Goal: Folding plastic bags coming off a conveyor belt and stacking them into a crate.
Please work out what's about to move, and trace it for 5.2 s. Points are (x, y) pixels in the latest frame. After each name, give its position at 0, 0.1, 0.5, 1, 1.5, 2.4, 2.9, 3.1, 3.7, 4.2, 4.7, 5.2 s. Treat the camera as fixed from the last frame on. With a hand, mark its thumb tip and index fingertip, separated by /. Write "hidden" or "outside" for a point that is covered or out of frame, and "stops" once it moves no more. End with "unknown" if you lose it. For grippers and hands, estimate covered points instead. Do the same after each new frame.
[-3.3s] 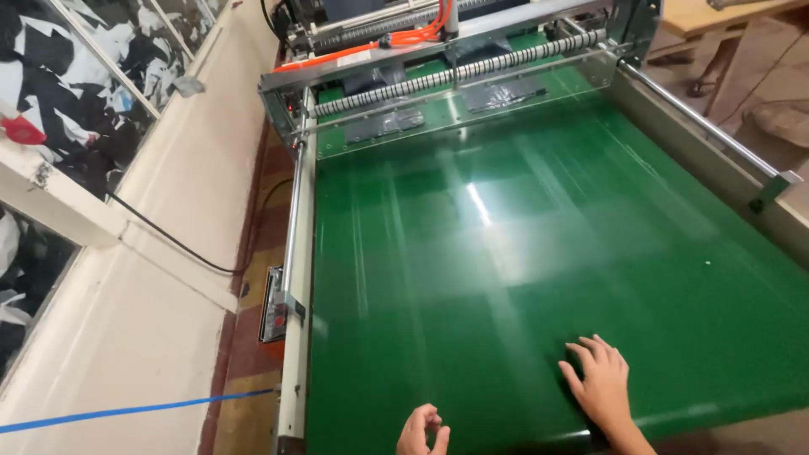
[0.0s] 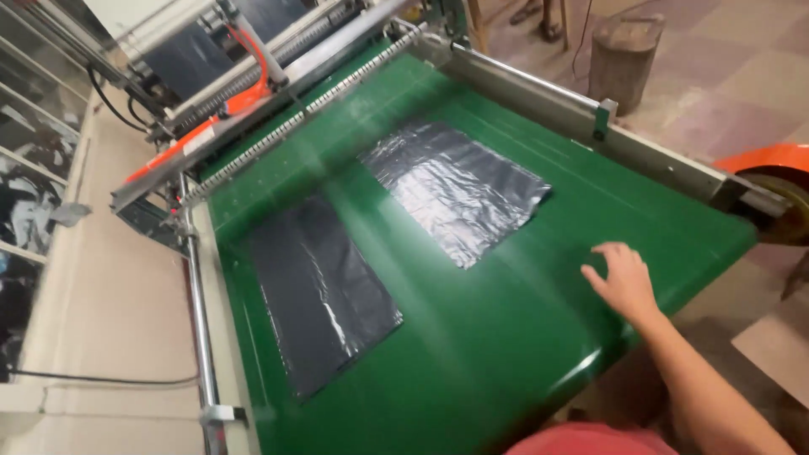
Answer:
black plastic bag: (455, 190) (455, 190) (519, 257) (520, 241) (508, 251) (494, 258) (506, 283) (506, 283) (518, 293) (553, 286) (567, 281) (546, 289)
black plastic bag: (319, 291) (319, 291) (319, 291) (319, 291) (319, 291) (319, 291) (319, 291) (319, 291) (319, 291) (319, 291) (319, 291) (216, 377)
right hand: (581, 269)/(592, 252) (584, 259)/(599, 242) (610, 277)/(649, 271) (634, 258)/(634, 229) (591, 246)/(577, 242) (501, 224)/(497, 213) (576, 274)/(564, 274) (584, 277)/(569, 274) (543, 274)/(541, 239) (561, 353)/(540, 344) (589, 299)/(590, 300) outside/(452, 426)

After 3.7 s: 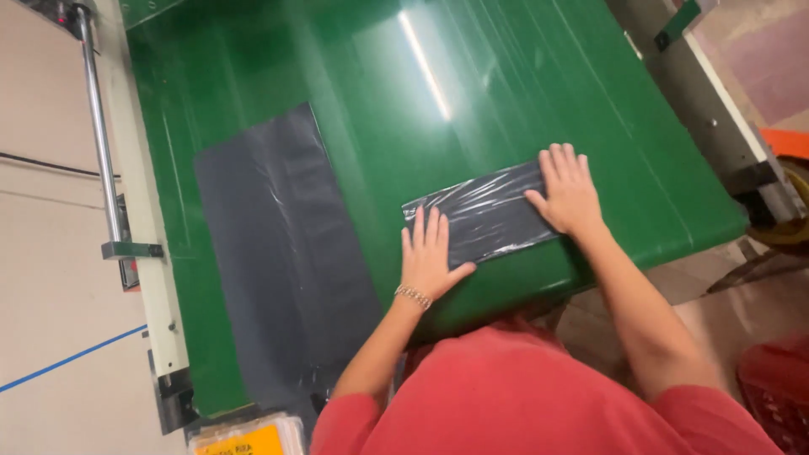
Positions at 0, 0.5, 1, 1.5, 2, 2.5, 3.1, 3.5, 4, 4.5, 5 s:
black plastic bag: (487, 217) (528, 221) (544, 214) (526, 216) stops
black plastic bag: (284, 253) (284, 253) (284, 253) (283, 248) (293, 248) (295, 204) (314, 193) (310, 194) (300, 216) (287, 220) (321, 241)
left hand: (473, 271)/(445, 221) (495, 243)/(502, 251) (510, 197)/(492, 200) (407, 356)/(375, 310) (266, 389)/(267, 371) (177, 205)/(184, 209) (210, 169)/(199, 168) (228, 179)/(232, 182) (193, 225)/(215, 218) (232, 269)/(230, 271) (287, 278)/(290, 276)
right hand: (522, 197)/(539, 157) (505, 283)/(489, 270) (557, 237)/(558, 238) (391, 360)/(375, 326) (376, 366)/(351, 337) (296, 180)/(299, 179) (305, 133)/(311, 116) (304, 134)/(312, 118) (310, 212)/(303, 214) (304, 241)/(286, 225) (293, 303)/(278, 297)

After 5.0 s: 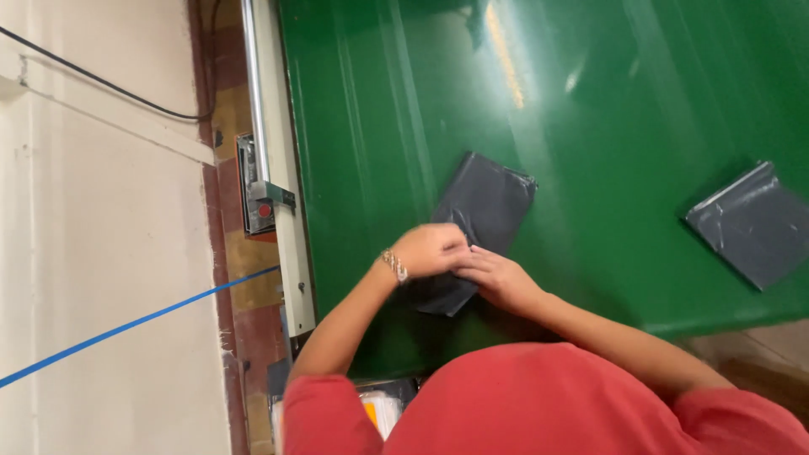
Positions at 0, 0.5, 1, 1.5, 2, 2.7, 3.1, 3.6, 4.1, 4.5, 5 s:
black plastic bag: (478, 215) (492, 204) (620, 232) (777, 225) (771, 223) outside outside outside outside outside hidden
left hand: (467, 251)/(461, 248) (461, 195)/(442, 198) (579, 219)/(567, 211) (737, 193)/(722, 188) (735, 196)/(728, 176) outside outside outside outside outside (718, 292)/(710, 278)
right hand: (469, 280)/(454, 270) (503, 217)/(501, 223) (624, 251)/(651, 229) (801, 245)/outside (791, 243)/outside outside outside outside outside outside outside/(796, 311)

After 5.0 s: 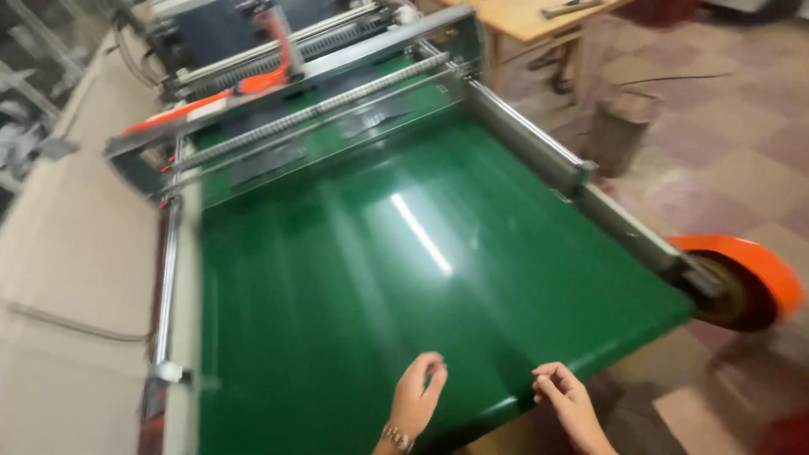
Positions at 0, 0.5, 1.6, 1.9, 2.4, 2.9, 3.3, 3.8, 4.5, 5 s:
black plastic bag: (372, 119) (372, 119) (372, 119) (372, 119) (372, 119) (372, 119) (372, 119) (465, 250) (486, 272) (463, 281)
left hand: (443, 371)/(445, 362) (341, 444)/(342, 438) outside outside (512, 410)/(506, 402) (440, 403)/(420, 410) (457, 398)/(448, 396) (506, 391)/(487, 342) (482, 400)/(476, 396) (405, 272)/(400, 278)
right hand: (541, 376)/(535, 377) (416, 358)/(414, 356) (503, 350)/(502, 345) (526, 344)/(523, 338) (530, 329)/(530, 324) (534, 321)/(532, 316) (533, 305)/(538, 292) (546, 296)/(579, 278) (582, 317)/(570, 316) (507, 266)/(515, 267)

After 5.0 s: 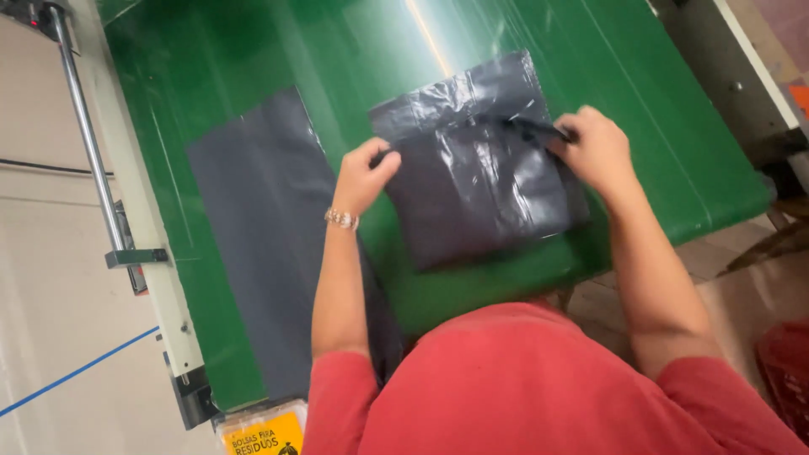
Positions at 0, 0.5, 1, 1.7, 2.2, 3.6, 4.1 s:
black plastic bag: (478, 164) (476, 145) (470, 141) (474, 188) (472, 198) (515, 192) (515, 192)
black plastic bag: (272, 240) (272, 240) (272, 240) (272, 240) (272, 240) (272, 240) (282, 254)
left hand: (395, 157)/(389, 165) (392, 117)/(384, 119) (474, 155)/(465, 144) (405, 193)/(382, 181) (466, 228)/(434, 185) (448, 280)/(423, 243) (307, 388)/(295, 355)
right hand: (545, 139)/(556, 140) (524, 90)/(540, 80) (498, 88)/(505, 73) (541, 206)/(539, 194) (501, 188)/(515, 141) (502, 278)/(508, 270) (391, 363)/(364, 328)

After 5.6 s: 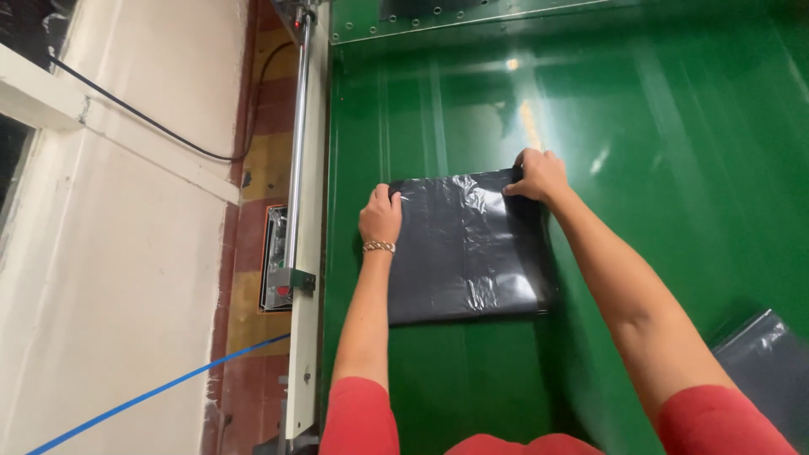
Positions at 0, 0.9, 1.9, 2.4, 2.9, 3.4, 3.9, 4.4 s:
black plastic bag: (465, 246) (459, 279) (491, 342) (486, 313) (520, 328) (766, 375) (747, 357) outside
left hand: (397, 194)/(389, 192) (386, 273)/(364, 261) (478, 352)/(478, 356) (454, 314)/(441, 312) (506, 337)/(493, 329) (751, 354)/(719, 341) (746, 345)/(729, 313) outside
right hand: (505, 191)/(518, 163) (528, 306)/(521, 300) (479, 408)/(464, 396) (504, 330)/(495, 328) (540, 349)/(548, 339) (807, 421)/outside (806, 409)/outside outside

